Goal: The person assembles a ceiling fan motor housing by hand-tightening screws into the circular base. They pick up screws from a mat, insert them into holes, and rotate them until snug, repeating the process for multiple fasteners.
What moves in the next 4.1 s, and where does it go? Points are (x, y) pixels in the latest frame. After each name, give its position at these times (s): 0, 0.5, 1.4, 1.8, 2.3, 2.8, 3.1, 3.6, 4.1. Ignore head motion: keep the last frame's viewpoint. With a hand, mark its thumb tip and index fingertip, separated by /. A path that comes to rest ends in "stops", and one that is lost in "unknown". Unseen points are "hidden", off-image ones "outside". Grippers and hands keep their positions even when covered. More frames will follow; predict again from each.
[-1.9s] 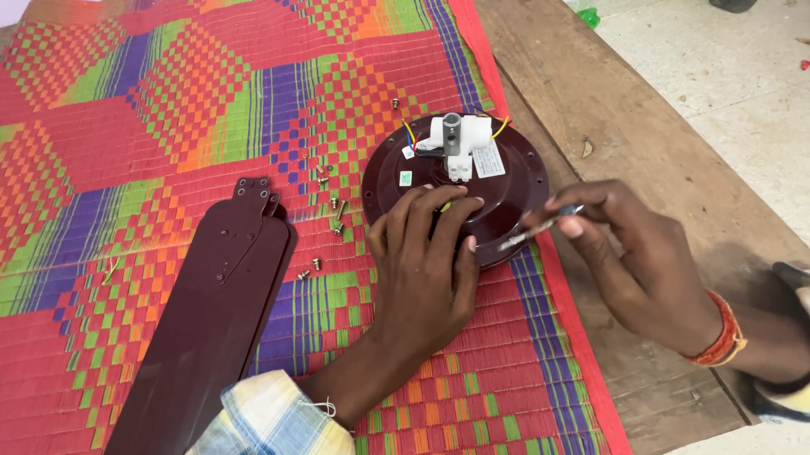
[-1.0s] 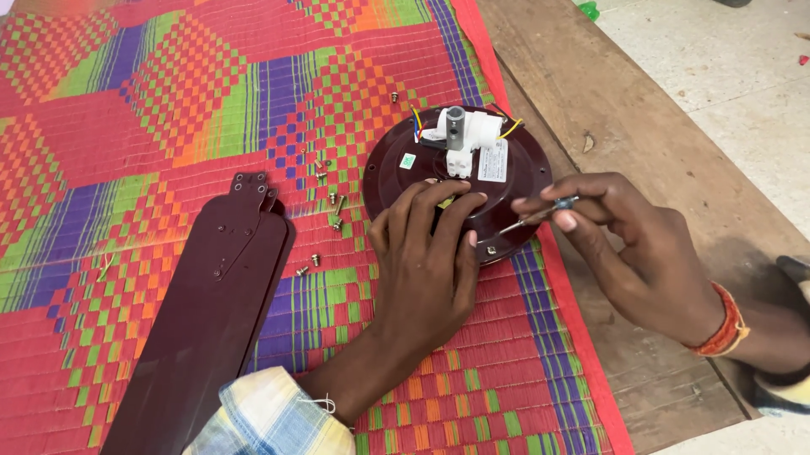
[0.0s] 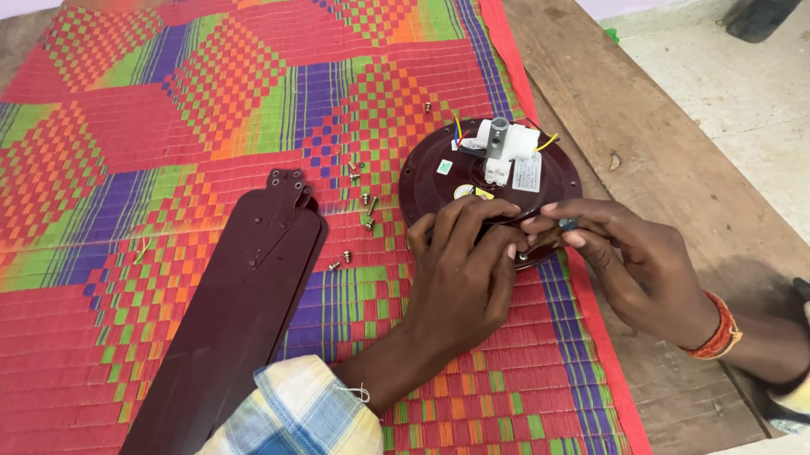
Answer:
small blue-handled screwdriver: (553, 231) (553, 302) (525, 319) (532, 279) (533, 252) (540, 247) (544, 244) (553, 238) (539, 242)
left hand: (509, 249)/(518, 245) (535, 271)/(525, 238) (500, 253)/(517, 246) (502, 254)/(520, 245) (514, 253)/(519, 245) (517, 252)/(518, 244) (520, 254)/(524, 243) (508, 254)/(519, 241) (514, 248)/(521, 244)
right hand: (574, 238)/(550, 209) (576, 248)/(536, 242) (544, 331)/(537, 308) (550, 291)/(547, 273) (563, 252)/(546, 247) (572, 259)/(548, 241) (575, 265)/(543, 245) (546, 260)/(529, 238) (548, 239)/(535, 225)

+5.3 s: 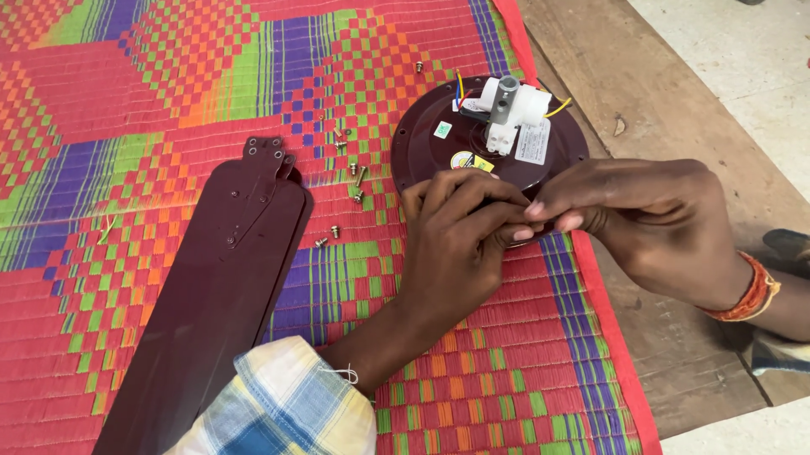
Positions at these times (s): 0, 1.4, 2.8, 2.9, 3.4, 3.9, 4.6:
left hand: (516, 222)/(527, 215) (527, 228)/(517, 227) (502, 218)/(516, 212) (499, 219)/(518, 211) (533, 229)/(519, 212) (536, 231)/(516, 223) (519, 226)/(520, 219)
right hand: (575, 215)/(549, 210) (604, 210)/(541, 210) (591, 219)/(533, 230) (589, 220)/(530, 229) (563, 216)/(542, 216) (555, 214)/(542, 206) (593, 223)/(536, 230)

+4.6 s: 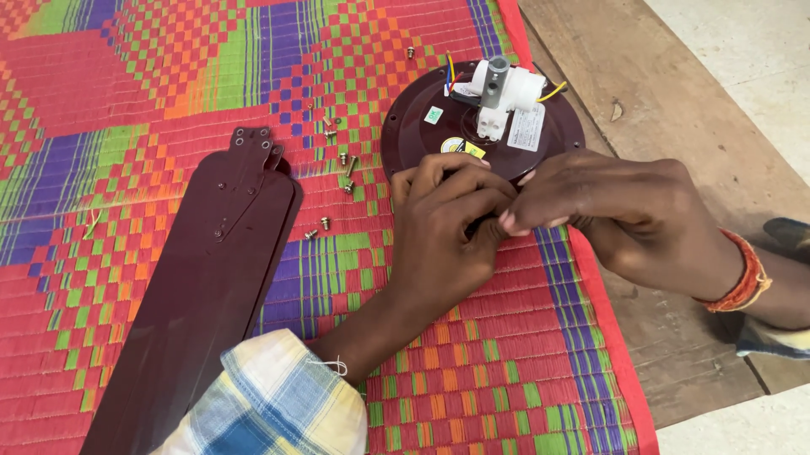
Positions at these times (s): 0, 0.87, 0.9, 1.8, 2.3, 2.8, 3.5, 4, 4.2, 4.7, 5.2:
small blue-handled screwdriver: hidden (530, 218) (530, 217) (538, 209) (542, 203) (538, 193) (529, 198) (539, 196) (540, 197) (537, 209) (547, 172)
left hand: (511, 215)/(512, 207) (494, 207)/(516, 200) (485, 205)/(515, 197) (497, 197)/(518, 187) (501, 207)/(517, 196) (508, 207)/(511, 208) (507, 211)/(500, 211) (502, 211)/(503, 207) (513, 211)/(503, 211) (507, 216)/(502, 211) (517, 214)/(509, 202)
right hand: (586, 211)/(527, 218) (566, 205)/(533, 200) (567, 204)/(532, 199) (566, 189)/(538, 195) (554, 196)/(532, 201) (540, 204)/(534, 175) (540, 209)/(533, 185) (532, 207)/(543, 188) (535, 206)/(534, 190) (567, 208)/(530, 199) (560, 177)/(529, 177)

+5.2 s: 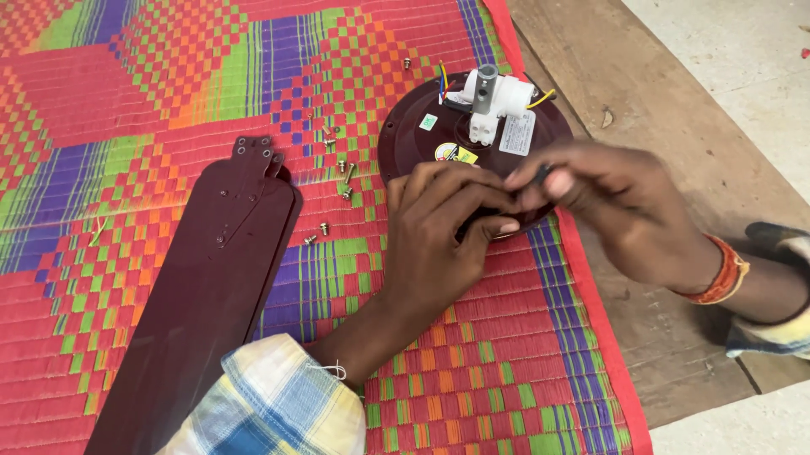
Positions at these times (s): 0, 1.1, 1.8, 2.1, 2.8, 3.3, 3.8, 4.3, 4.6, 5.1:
small blue-handled screwdriver: (540, 177) hidden hidden (569, 166) (544, 187) (541, 191) (521, 202) (519, 214) (540, 210) (530, 226)
left hand: (512, 218)/(504, 207) (460, 182)/(434, 136) (392, 154)/(373, 135) (425, 163)/(395, 128) (492, 213)/(509, 200) (491, 214)/(509, 200) (488, 219)/(502, 213) (494, 216)/(504, 200) (496, 224)/(507, 198) (502, 244)/(533, 199)
right hand: (553, 182)/(522, 182) (558, 146)/(570, 157) (602, 81)/(592, 102) (571, 176)/(553, 157) (551, 190)/(533, 172) (537, 195)/(528, 177) (530, 214)/(528, 185) (541, 218)/(525, 204) (534, 230)/(528, 186) (544, 220)/(538, 203)

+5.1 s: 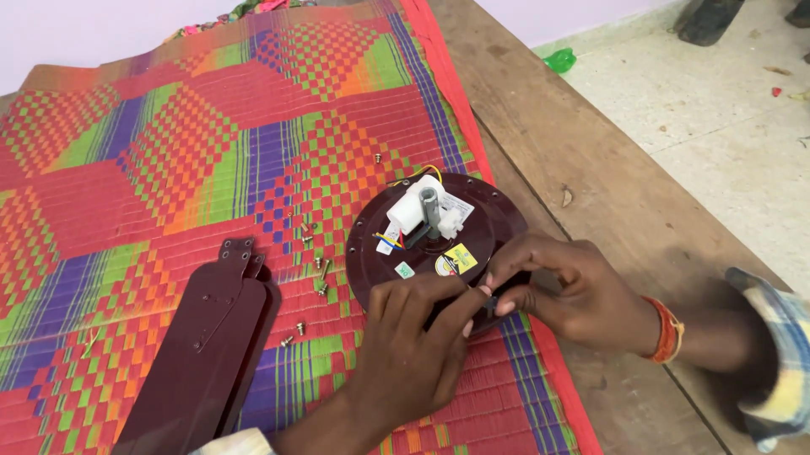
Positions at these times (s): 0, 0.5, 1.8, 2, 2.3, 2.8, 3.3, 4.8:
right hand: (503, 297)/(493, 283) (484, 325)/(495, 296) (494, 319)/(489, 298) (492, 317)/(491, 293) (495, 319)/(490, 294) (496, 321)/(488, 295) (492, 323)/(491, 292) (499, 322)/(490, 298)

